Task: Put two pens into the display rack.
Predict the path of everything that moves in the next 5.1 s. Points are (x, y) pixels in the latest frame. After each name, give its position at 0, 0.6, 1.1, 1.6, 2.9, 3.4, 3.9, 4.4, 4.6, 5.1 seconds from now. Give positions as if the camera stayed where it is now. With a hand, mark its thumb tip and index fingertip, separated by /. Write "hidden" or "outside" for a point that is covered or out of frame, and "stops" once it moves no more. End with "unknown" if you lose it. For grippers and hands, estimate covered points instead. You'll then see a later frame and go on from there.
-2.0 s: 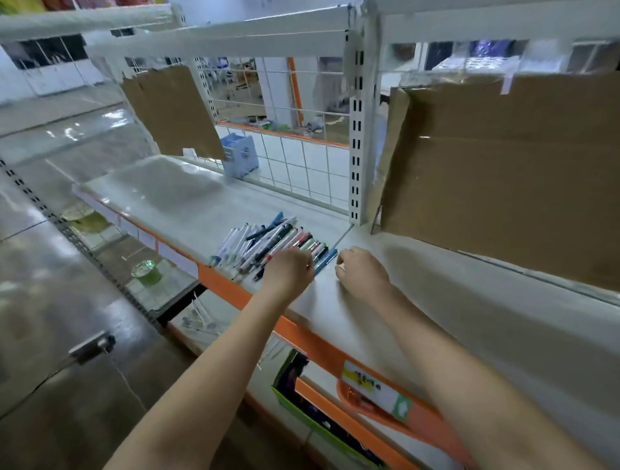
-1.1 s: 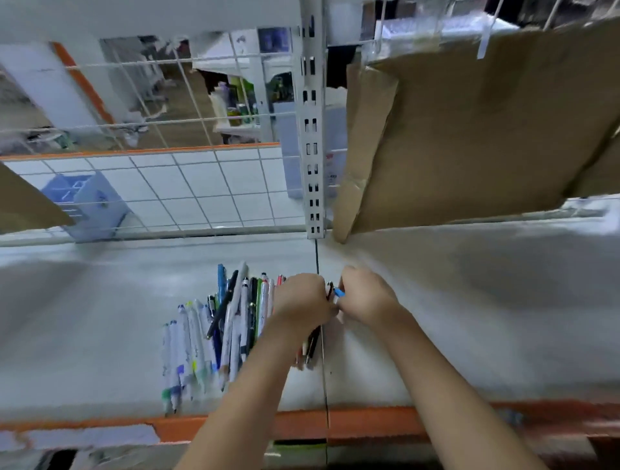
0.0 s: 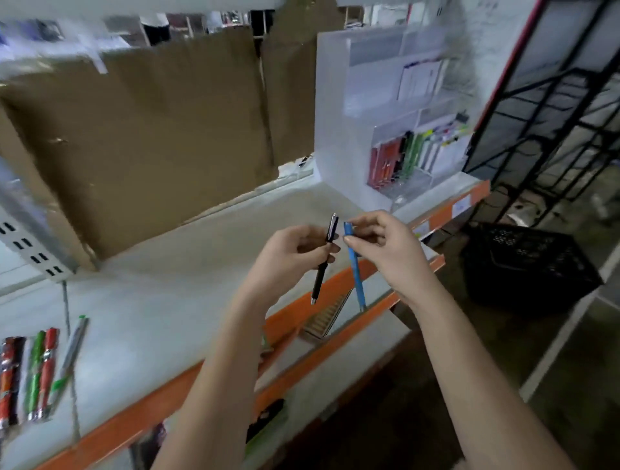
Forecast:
blue pen: (356, 268) (450, 198) (438, 138) (428, 136) (416, 154) (415, 156) (416, 153) (423, 147) stops
black pen: (324, 260) (415, 199) (410, 157) (411, 145) (412, 149) (410, 150) (408, 152) (410, 155) (421, 147) (426, 142)
left hand: (324, 248)/(338, 239) (421, 190)/(426, 181) (415, 151)/(416, 141) (417, 141)/(422, 128) (417, 144)/(419, 133) (416, 145)/(419, 134) (414, 146)/(416, 135) (416, 149)/(418, 139) (422, 149)/(430, 136) (407, 169)/(403, 172)
right hand: (342, 237)/(347, 224) (445, 176)/(453, 161) (438, 127)/(448, 118) (427, 123)/(430, 120) (416, 141)/(418, 139) (415, 138)/(420, 138) (415, 136)/(418, 131) (432, 127)/(433, 127) (427, 130)/(428, 123) (433, 119)/(437, 109)

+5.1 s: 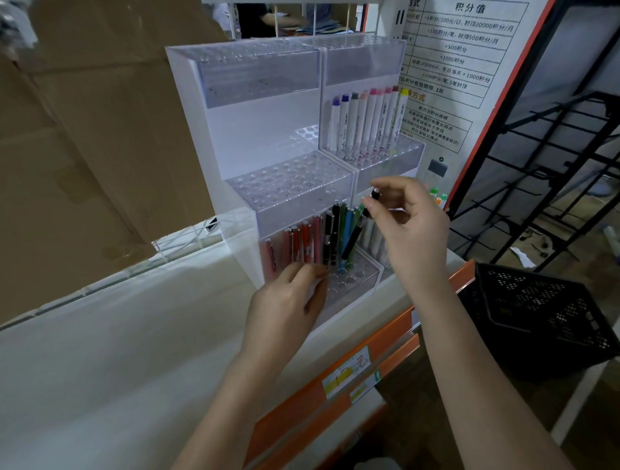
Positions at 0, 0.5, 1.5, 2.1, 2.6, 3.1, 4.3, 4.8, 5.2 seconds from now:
black pen: (357, 231) (342, 240) (338, 249) stops
white marker with green cap: hidden hidden hidden outside outside outside outside outside (433, 408)
white marker with pale pink cap: hidden hidden hidden hidden hidden hidden outside outside (367, 395)
left hand: (322, 276)/(324, 272) (321, 280)/(322, 284) (317, 285)/(316, 285) outside outside outside outside outside (374, 378)/(388, 380)
right hand: (365, 197)/(370, 181) (344, 213)/(354, 201) (346, 258)/(347, 238) (118, 434)/(114, 417) outside outside outside outside/(137, 452) (435, 374)/(443, 345)

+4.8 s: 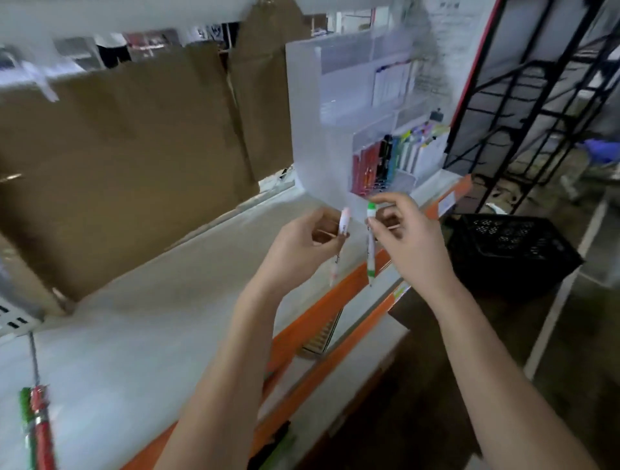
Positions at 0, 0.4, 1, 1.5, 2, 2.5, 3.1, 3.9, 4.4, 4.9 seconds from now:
white marker with green cap: (371, 244) (475, 194) (473, 79) (430, 51) (420, 82) (415, 80) stops
white marker with pale pink cap: (340, 244) (444, 190) (444, 93) (419, 57) (420, 53) (427, 53) (411, 79) (422, 72) hidden hidden
left hand: (341, 237)/(347, 226) (444, 186)/(454, 175) (440, 95)/(451, 81) (414, 56)/(419, 45) (409, 55)/(417, 41) (416, 63)/(420, 51) (396, 99)/(395, 98) (371, 98)/(361, 110) (288, 236)/(290, 231) (138, 387)/(132, 393)
right hand: (367, 218)/(367, 200) (472, 179)/(473, 165) (471, 68)/(475, 53) (429, 38)/(431, 24) (407, 67)/(407, 67) (423, 38)/(421, 30) (401, 66)/(405, 67) (382, 95)/(379, 95) (315, 206)/(311, 205) (174, 357)/(163, 359)

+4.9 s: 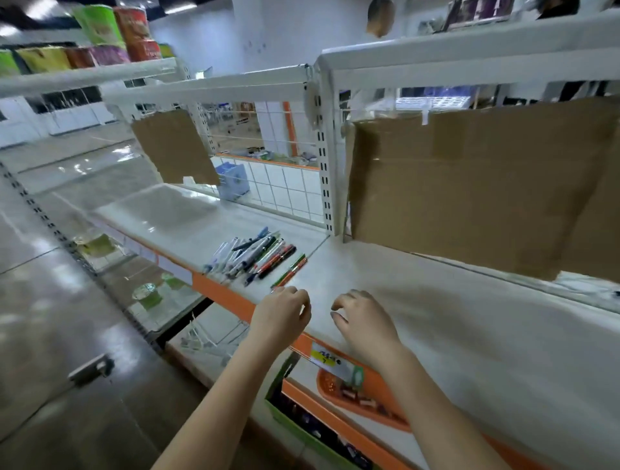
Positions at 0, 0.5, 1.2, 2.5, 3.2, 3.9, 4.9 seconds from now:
white marker with black lettering: hidden hidden hidden (426, 349) hidden hidden outside
white marker with white cap: hidden hidden (265, 256) (408, 326) outside hidden outside
left hand: (309, 295)/(308, 296) (257, 235)/(256, 244) (278, 231)/(270, 235) (426, 311)/(425, 308) unknown
right hand: (331, 303)/(330, 299) (285, 246)/(287, 249) (279, 237)/(289, 250) (455, 326)/(451, 325) unknown

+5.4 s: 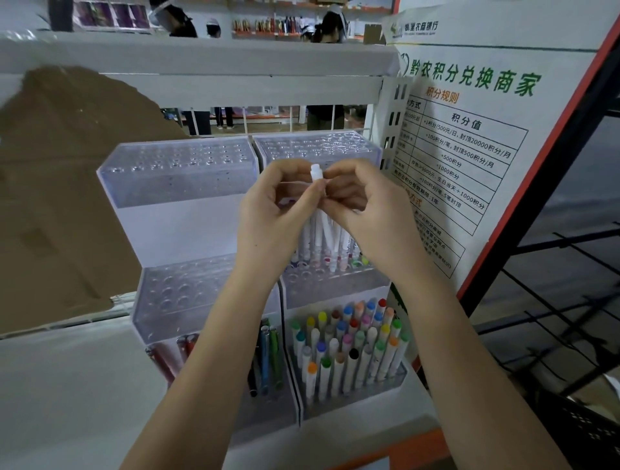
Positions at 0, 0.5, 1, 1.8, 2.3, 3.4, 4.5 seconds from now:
white marker with white cap: (323, 208) (327, 207) (319, 236) (321, 238) (324, 237) hidden hidden
left hand: (319, 183)/(318, 170) (299, 250)/(301, 247) (298, 251)/(298, 248) (297, 249)/(298, 248) (289, 243)/(285, 241) outside outside
right hand: (313, 198)/(321, 175) (322, 191)/(327, 160) (315, 201)/(328, 201) (321, 210)/(332, 216) (319, 196)/(325, 198) outside outside

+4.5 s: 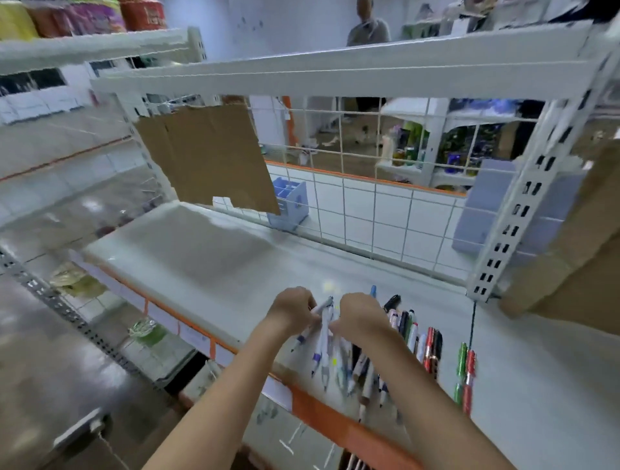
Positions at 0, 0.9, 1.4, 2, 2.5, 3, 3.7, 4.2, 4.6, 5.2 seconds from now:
white marker with mint cap: (327, 344) outside hidden hidden hidden hidden hidden hidden hidden hidden
white marker with light green cap: (312, 324) outside hidden hidden hidden hidden hidden hidden hidden hidden
left hand: (319, 310)/(309, 318) outside unknown
right hand: (343, 313)/(349, 317) outside unknown

